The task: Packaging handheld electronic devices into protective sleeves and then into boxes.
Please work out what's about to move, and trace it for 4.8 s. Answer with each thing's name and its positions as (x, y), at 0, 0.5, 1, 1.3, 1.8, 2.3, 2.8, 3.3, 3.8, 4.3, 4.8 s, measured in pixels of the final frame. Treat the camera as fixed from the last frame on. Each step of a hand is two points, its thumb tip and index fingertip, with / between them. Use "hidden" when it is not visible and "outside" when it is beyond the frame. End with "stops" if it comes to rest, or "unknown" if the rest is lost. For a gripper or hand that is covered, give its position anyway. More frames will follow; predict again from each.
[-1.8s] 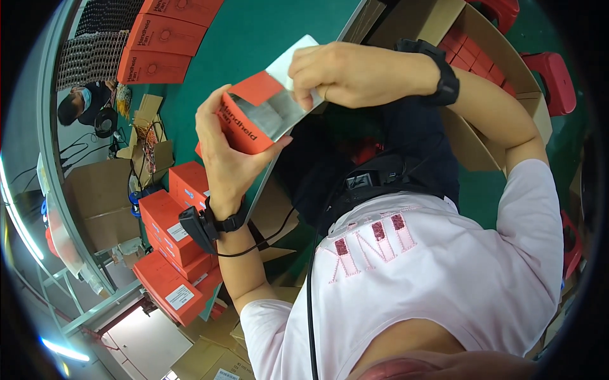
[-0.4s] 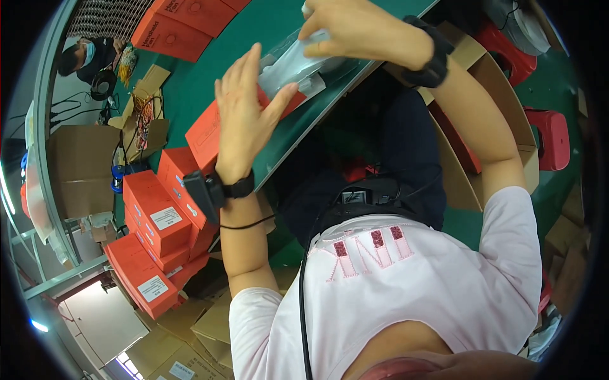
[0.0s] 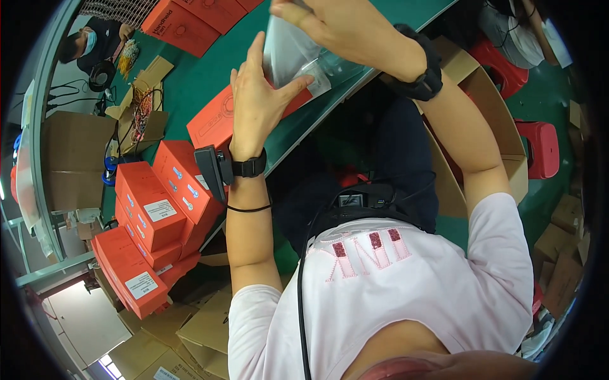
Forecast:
orange handheld fan box: (226, 116) (207, 161) stops
white protective sleeve: (288, 49) (237, 62) (247, 78) (238, 80) (258, 80) (270, 80) (258, 72) (258, 80) (260, 72) (307, 57) (324, 66)
left hand: (314, 80)/(268, 37) (154, 60)/(182, 29) (185, 76)/(215, 45) (178, 82)/(200, 55) (188, 84)/(208, 50) (184, 60)/(214, 43) (211, 72)/(239, 44) (195, 78)/(224, 48) (255, 62)/(249, 44) (354, 81)/(347, 59) (297, 66)/(318, 50)
right hand: (279, 7)/(283, 1) (376, 5)/outside (294, 128)/(305, 106) (305, 126)/(315, 118) (320, 97)/(306, 85) (338, 122)/(331, 98) (342, 147)/(325, 146) (347, 159)/(324, 143) (349, 150)/(334, 102) (362, 125)/(380, 57) (366, 129)/(366, 80)

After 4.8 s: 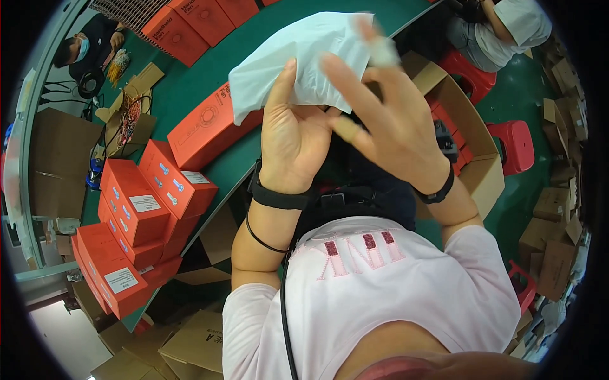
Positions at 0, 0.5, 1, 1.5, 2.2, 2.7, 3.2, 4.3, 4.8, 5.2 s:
orange handheld fan box: (209, 127) (209, 127) (209, 127) (209, 127) (215, 120) (279, 81) (233, 87) (272, 88) (262, 84) (259, 84)
white protective sleeve: (303, 65) (292, 69) (384, 199) (297, 64) (285, 79) (266, 22) (201, 31) (219, 38) (249, 62) hidden
clear plastic tray: (306, 57) (306, 57) (306, 57) (306, 57) (286, 78) (286, 17) (216, 26) (229, 32) (245, 58) (239, 95)
left hand: (282, 60)/(299, 51) (286, 62)/(301, 47) (329, 167)/(348, 148) (258, 119)/(208, 74) (256, 124)/(223, 85) (306, 91)/(252, 43) (216, 41)/(179, 19) (254, 57)/(170, 4) (231, 63)/(211, 33) (285, 94)/(254, 62)
right hand: (340, 114)/(337, 64) (322, 145)/(358, 53) (350, 141)/(329, 151) (311, 70)/(288, 57) (297, 45)/(310, 34) (317, 13)/outside (266, 15)/outside (285, 51)/(284, 34) (285, 56)/(283, 43) (264, 33)/outside

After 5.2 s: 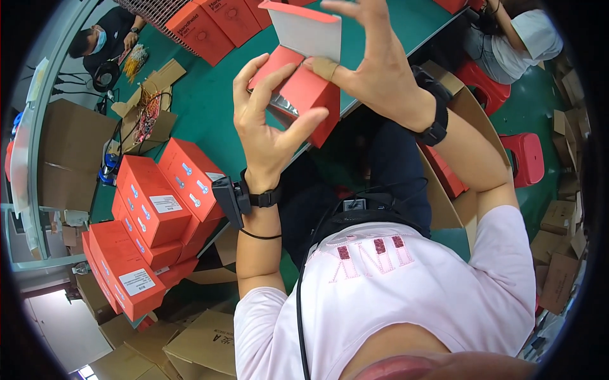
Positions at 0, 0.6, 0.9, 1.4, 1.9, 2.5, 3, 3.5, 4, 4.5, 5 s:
orange handheld fan box: (303, 93) (288, 86) (286, 87) (310, 79) outside outside (262, 19) (262, 19) hidden hidden hidden
orange handheld fan box: (126, 270) (126, 270) (126, 270) (126, 270) (126, 270) (126, 270) (126, 270) (126, 270) (224, 101) (294, 102) (306, 117)
left hand: (323, 104)/(292, 68) (336, 108)/(255, 73) (334, 101)/(262, 77) (334, 133)/(284, 102) (316, 135)/(308, 121) (323, 134)/(314, 123) (328, 131)/(317, 120) (268, 230)/(258, 224) (305, 235)/(276, 226) (333, 113)/(318, 51) (334, 128)/(331, 82)
right hand: (313, 42)/outside (298, 110)/(276, 74) (294, 100)/(271, 78) (313, 79)/(313, 33) outside outside (190, 32)/outside (159, 304)/(124, 325) (269, 125)/(269, 40) (365, 87)/(364, 64) (337, 108)/(331, 90)

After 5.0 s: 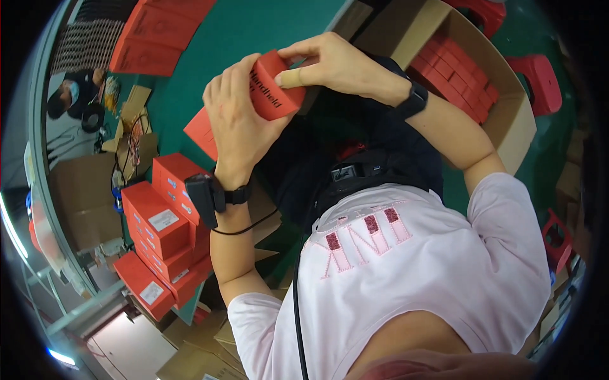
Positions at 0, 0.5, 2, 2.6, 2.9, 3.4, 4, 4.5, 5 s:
orange handheld fan box: (255, 100) (248, 124) (229, 104) (204, 127) (197, 132) (186, 165) stops
white protective sleeve: hidden hidden (251, 75) (240, 77) (236, 70) (204, 46) (202, 104) (226, 104) (220, 118)
clear plastic tray: hidden hidden (252, 65) (230, 66) stops
left hand: (289, 100)/(259, 57) (275, 134)/(262, 81) (259, 118)/(224, 68) (258, 83)/(221, 56) (260, 80)/(205, 50) (238, 50)/(183, 35) (135, 119)/(157, 79) (152, 129)/(169, 92) (146, 147)/(163, 103)
right hand: (278, 81)/(275, 60) (277, 119)/(285, 103) (264, 60)/(266, 57) (250, 65)/(241, 60) (228, 55)/(227, 50) (197, 43)/(187, 26) (250, 120)/(237, 74) (298, 76)/(282, 55) (294, 95)/(272, 97)

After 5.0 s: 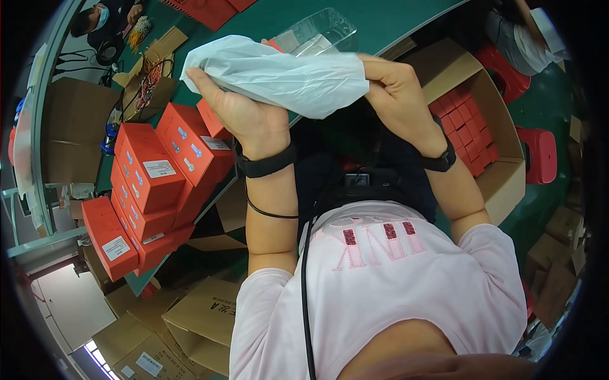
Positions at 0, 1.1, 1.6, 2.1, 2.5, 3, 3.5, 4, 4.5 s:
white protective sleeve: (276, 78) (278, 66) (276, 70) (274, 76) (245, 67) (255, 72) (250, 86) (260, 105) (277, 114)
gray handheld fan: hidden (347, 119) (328, 107) (331, 113) (324, 104) (331, 107) (320, 126) (318, 138) (329, 148)
left hand: (182, 77)/(219, 42) (229, 56)/(262, 40) (213, 46)/(251, 25) (208, 43)/(245, 21) (204, 30)/(231, 8) (195, 48)/(219, 20) (216, 78)/(232, 58) (211, 93)/(225, 71) (198, 117)/(240, 76)
right hand: (353, 86)/(334, 80) (334, 108)/(316, 97) (333, 110)/(310, 94) (337, 117)/(311, 91) (345, 129)/(317, 94) (350, 134)/(321, 96) (343, 145)/(312, 126) (333, 158)/(314, 122) (344, 153)/(313, 143)

